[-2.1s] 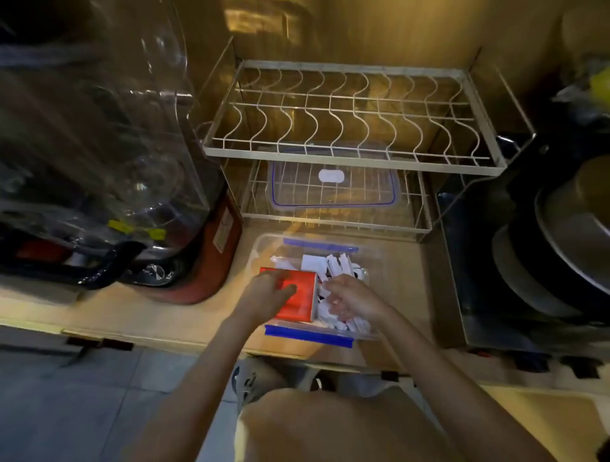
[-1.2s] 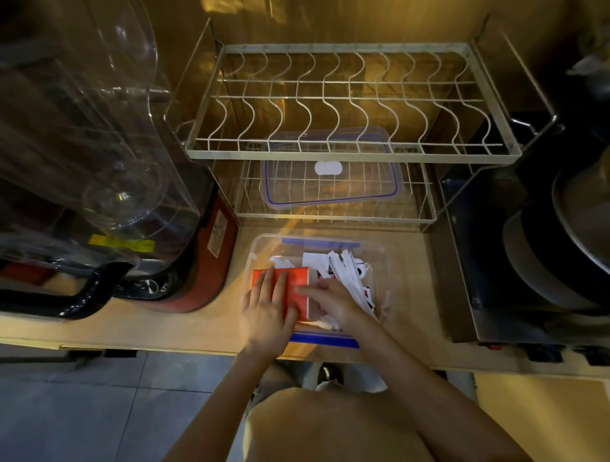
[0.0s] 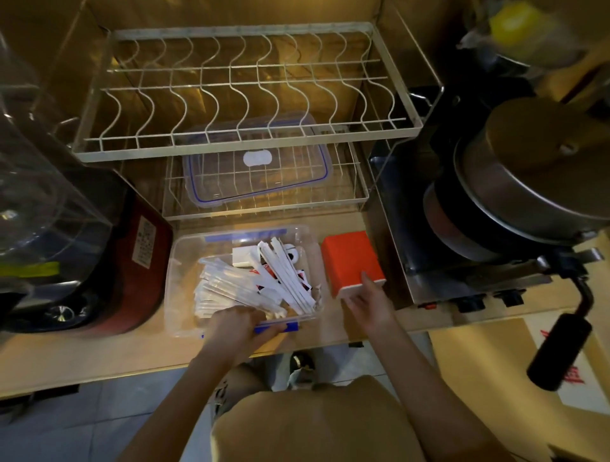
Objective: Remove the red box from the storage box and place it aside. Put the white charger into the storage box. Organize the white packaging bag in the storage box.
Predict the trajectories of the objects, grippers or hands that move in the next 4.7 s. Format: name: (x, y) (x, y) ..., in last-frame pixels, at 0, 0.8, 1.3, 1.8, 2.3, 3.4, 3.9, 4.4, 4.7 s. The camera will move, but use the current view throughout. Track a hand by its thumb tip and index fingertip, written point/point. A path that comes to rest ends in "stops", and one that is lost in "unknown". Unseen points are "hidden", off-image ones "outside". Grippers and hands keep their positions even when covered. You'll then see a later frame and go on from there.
white charger: (245, 256) (245, 256) (245, 256) (240, 257) (265, 229) (351, 253) stops
bunch of white wrapped packets: (250, 285) (250, 285) (250, 285) (250, 285) (250, 285) (242, 282) (232, 270) (218, 270) (207, 272)
left hand: (287, 328)/(263, 323) (262, 296)/(262, 289) (251, 296)/(241, 280) (251, 298)/(242, 289) (258, 302)/(247, 298) (300, 298)/(298, 312) (233, 308)/(233, 266) (232, 308)/(235, 263) (232, 310)/(234, 268)
right hand: (357, 273)/(352, 278) (326, 267)/(337, 259) (240, 265)/(233, 241) (239, 271)/(239, 253) (265, 225)/(275, 215) (341, 231)/(346, 222) (276, 285)/(293, 251) (285, 277)/(286, 259) (276, 263)/(274, 250)

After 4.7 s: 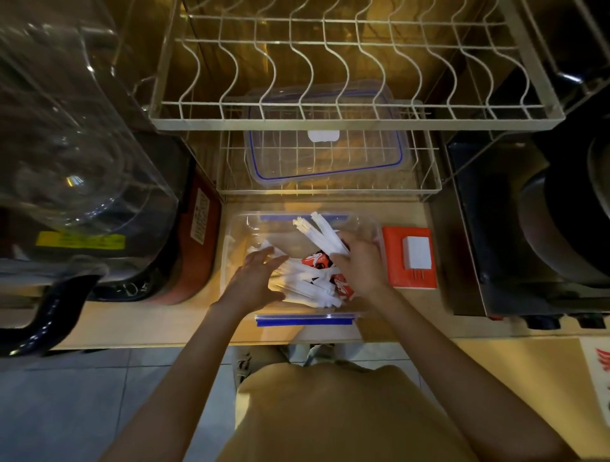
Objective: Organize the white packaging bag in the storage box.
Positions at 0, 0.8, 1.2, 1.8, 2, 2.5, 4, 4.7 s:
left hand: (282, 295)/(286, 251) (289, 281)/(308, 246) (285, 283)/(298, 259) (284, 296)/(301, 250) (283, 294)/(300, 250) (284, 293)/(296, 249) (271, 300)/(284, 265) (276, 293)/(284, 259)
right hand: (333, 252)/(331, 237) (311, 275)/(304, 277) (334, 277)/(327, 267) (320, 267)/(314, 270) (329, 264)/(305, 244) (316, 244)/(312, 241) (343, 267)/(327, 258) (325, 265)/(311, 255)

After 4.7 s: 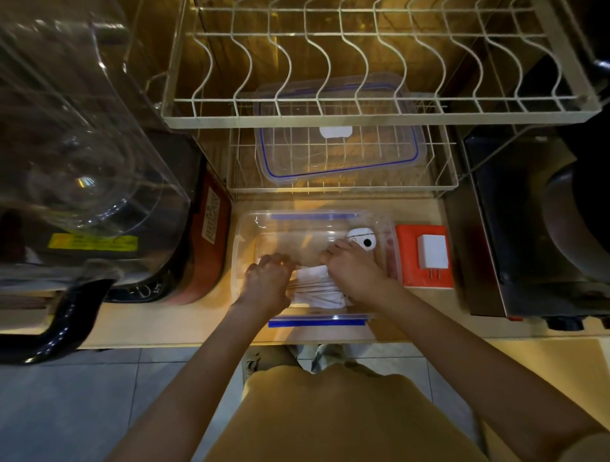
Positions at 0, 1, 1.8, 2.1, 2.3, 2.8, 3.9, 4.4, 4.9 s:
bunch of white wrapped packets: (309, 287) (312, 291) (312, 293) (311, 297) (310, 296) (305, 299) (305, 301) (312, 301) (320, 307)
left hand: (288, 293)/(295, 258) (293, 293)/(302, 268) (296, 294)/(306, 277) (291, 291)/(301, 284) (290, 289)/(296, 289) (296, 280)/(295, 280) (292, 281)/(285, 275) (305, 285)/(302, 273) (305, 284)/(301, 280)
right hand: (337, 263)/(322, 254) (350, 271)/(338, 268) (348, 287)/(340, 291) (349, 289)/(344, 287) (341, 289)/(339, 290) (332, 284)/(326, 294) (333, 271)/(331, 277) (322, 302)/(309, 276) (334, 288)/(324, 281)

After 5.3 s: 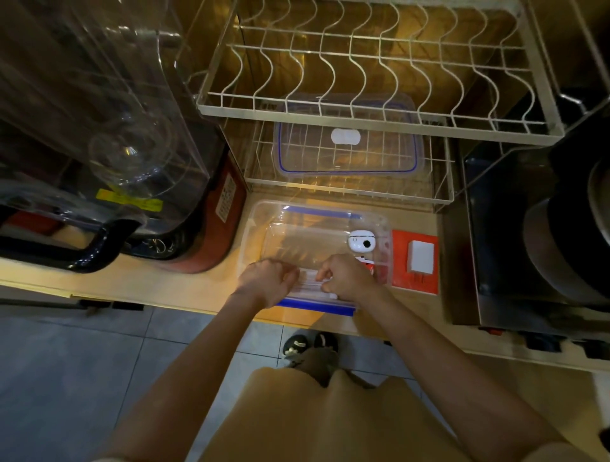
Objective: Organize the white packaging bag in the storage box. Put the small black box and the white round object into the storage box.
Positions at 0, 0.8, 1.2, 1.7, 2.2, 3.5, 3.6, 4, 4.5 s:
bunch of white wrapped packets: (305, 283) (299, 277) (298, 276) (297, 276) (299, 264) stops
small black and red box: (363, 269) (363, 269) (358, 271) (352, 275) (352, 274) (362, 278) (363, 280) (359, 286) (357, 286)
left hand: (298, 268)/(296, 272) (297, 267)/(294, 269) (300, 270)/(302, 262) (297, 269)/(300, 269) (297, 270)/(299, 261) (357, 265)/(356, 262) (356, 269)/(358, 265) (355, 270)/(353, 264) (352, 259)/(353, 258)
right hand: (323, 287)/(317, 279) (332, 256)/(325, 278) (336, 251)/(331, 278) (356, 261)/(349, 267) (351, 270)/(357, 243) (387, 263)/(392, 254) (387, 263)/(393, 255) (387, 267)/(392, 261) (424, 249)/(426, 247)

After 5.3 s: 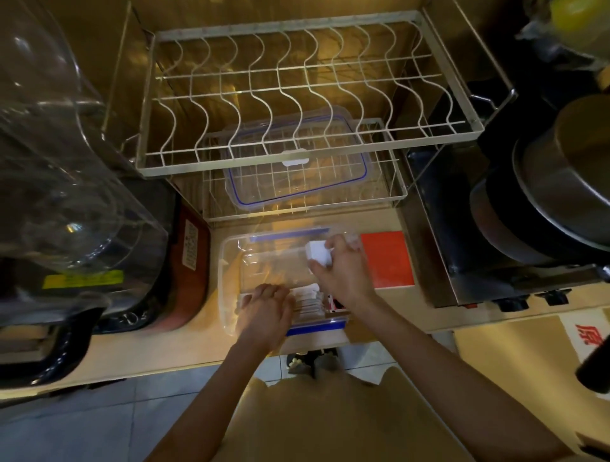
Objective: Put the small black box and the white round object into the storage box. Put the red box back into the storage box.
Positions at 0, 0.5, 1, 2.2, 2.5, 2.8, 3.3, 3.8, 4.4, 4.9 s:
red box: (386, 259) (386, 259) (386, 259) (386, 259) (391, 262) (403, 260) (336, 224) (269, 267) (267, 268) (264, 268)
left hand: (289, 293)/(290, 285) (290, 300)/(289, 282) (315, 290)/(309, 257) (391, 235)/(397, 221) (383, 252)/(384, 231) (393, 247)/(402, 220) (318, 236)/(298, 209) (252, 278)/(238, 262) (270, 296)/(243, 258) (280, 297)/(270, 273)
right hand: (310, 259)/(325, 244) (302, 263)/(313, 249) (319, 282)/(328, 258) (409, 293)/(409, 295) (402, 277)/(391, 278) (407, 272)/(397, 276) (356, 230)/(361, 213) (292, 271)/(287, 251) (282, 273)/(279, 267) (297, 272)/(289, 261)

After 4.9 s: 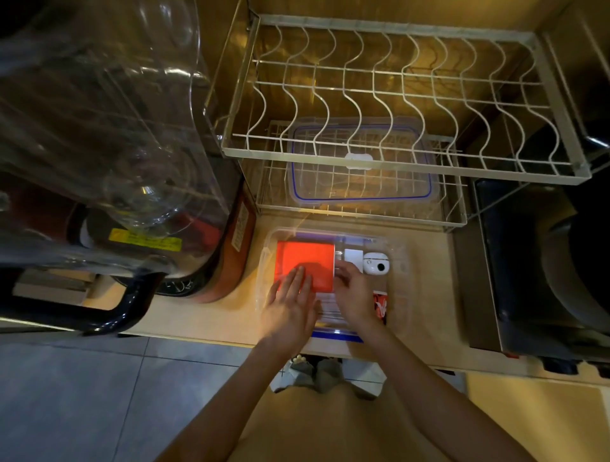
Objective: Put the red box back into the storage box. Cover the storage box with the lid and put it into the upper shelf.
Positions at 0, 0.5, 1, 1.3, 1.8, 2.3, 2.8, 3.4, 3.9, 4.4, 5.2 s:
clear lid with blue seal: (360, 162) (360, 162) (360, 162) (360, 162) (360, 162) (360, 162) (360, 162) (356, 174) (358, 236) (356, 250) (341, 273)
left hand: (318, 298)/(310, 272) (318, 303)/(314, 266) (316, 302)/(312, 264) (316, 301)/(313, 268) (315, 311)/(315, 278) (316, 295)/(316, 276) (298, 190)/(279, 180) (291, 206)/(282, 198) (272, 262)/(285, 255) (261, 260)/(286, 265) (273, 269)/(261, 254)
right hand: (336, 277)/(329, 264) (336, 283)/(324, 272) (334, 305)/(328, 312) (341, 300)/(329, 302) (337, 305)/(332, 314) (358, 292)/(347, 286) (444, 188)/(453, 177) (432, 201)/(430, 199) (428, 253)/(428, 257) (451, 268)/(442, 272) (418, 269)/(420, 250)

